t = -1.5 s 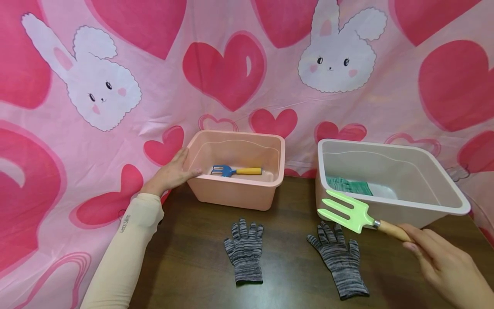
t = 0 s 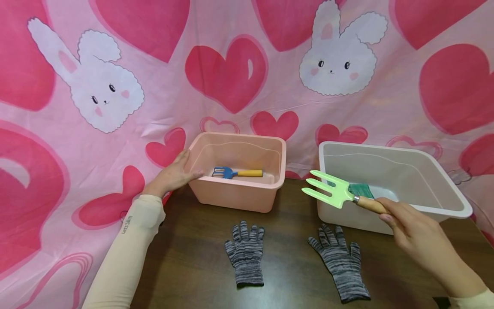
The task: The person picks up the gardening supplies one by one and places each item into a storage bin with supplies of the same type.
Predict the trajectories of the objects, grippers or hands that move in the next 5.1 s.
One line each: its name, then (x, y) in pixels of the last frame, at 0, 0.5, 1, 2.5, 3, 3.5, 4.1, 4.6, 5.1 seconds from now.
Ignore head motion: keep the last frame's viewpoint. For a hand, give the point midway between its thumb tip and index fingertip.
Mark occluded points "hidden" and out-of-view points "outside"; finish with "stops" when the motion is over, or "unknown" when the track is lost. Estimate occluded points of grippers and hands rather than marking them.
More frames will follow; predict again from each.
light green garden fork with wooden handle: (346, 196) (337, 188) (329, 183) (301, 170) (293, 165) (283, 161) (274, 158) (266, 156) (257, 152)
right hand: (379, 209) (369, 201) (358, 195) (330, 180) (320, 174) (307, 170) (297, 166) (289, 162) (279, 158)

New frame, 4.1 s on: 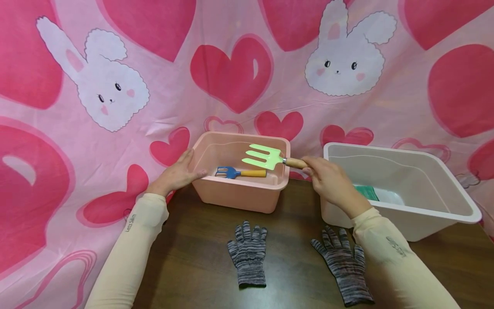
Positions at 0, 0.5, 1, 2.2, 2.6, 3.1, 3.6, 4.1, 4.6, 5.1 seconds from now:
light green garden fork with wooden handle: (279, 159) (270, 156) (261, 153) (248, 147) (243, 145) (239, 145) hidden hidden hidden hidden
right hand: (302, 167) (294, 163) (284, 159) (264, 150) (254, 149) stops

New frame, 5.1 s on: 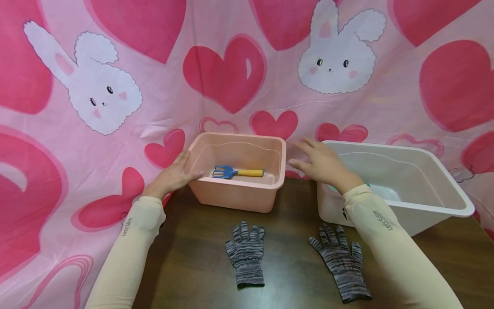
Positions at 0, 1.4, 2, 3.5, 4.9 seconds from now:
right hand: (292, 154) (384, 171) (443, 183) (449, 188) (449, 189)

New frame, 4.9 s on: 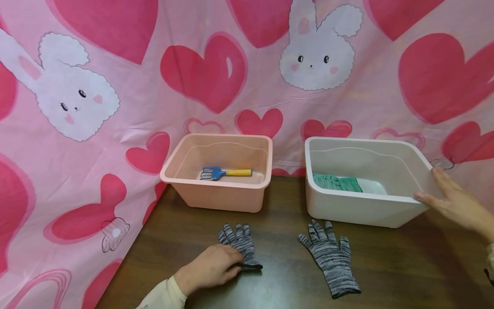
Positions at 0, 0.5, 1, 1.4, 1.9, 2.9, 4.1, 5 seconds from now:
gray striped knit glove: (240, 249) (243, 240) (250, 238) (254, 237) (264, 233) (279, 223) (290, 201) (296, 175)
left hand: (241, 271) (245, 254) (249, 242) (256, 234) (266, 227) (283, 216) (295, 195) (299, 165)

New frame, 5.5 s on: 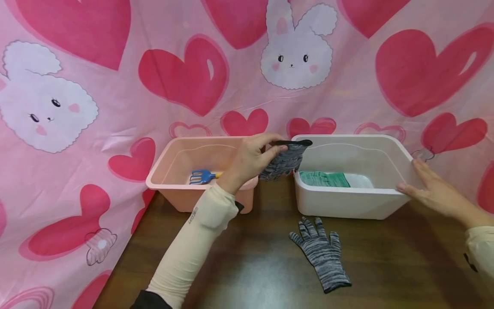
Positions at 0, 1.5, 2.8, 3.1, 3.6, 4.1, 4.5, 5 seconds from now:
gray striped knit glove: (286, 158) (336, 155) (314, 181) stops
gray striped knit glove: (321, 253) (321, 253) (321, 253) (321, 253) (321, 253) (321, 253) (324, 253) (333, 264)
left hand: (288, 146) (338, 136) (324, 157) (333, 188) (350, 253) (348, 275) (348, 275) (354, 270)

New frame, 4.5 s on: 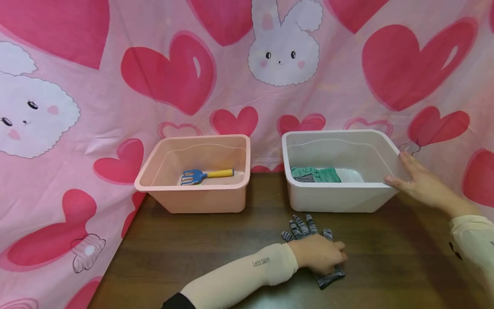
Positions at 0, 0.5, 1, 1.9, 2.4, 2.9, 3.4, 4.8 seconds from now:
gray striped knit glove: (316, 250) (324, 260) (329, 261) (335, 254) (344, 244) (351, 231) (355, 217) (353, 189)
left hand: (340, 270) (346, 265) (351, 263) (354, 246) (353, 230) (355, 214) (354, 202) (352, 171)

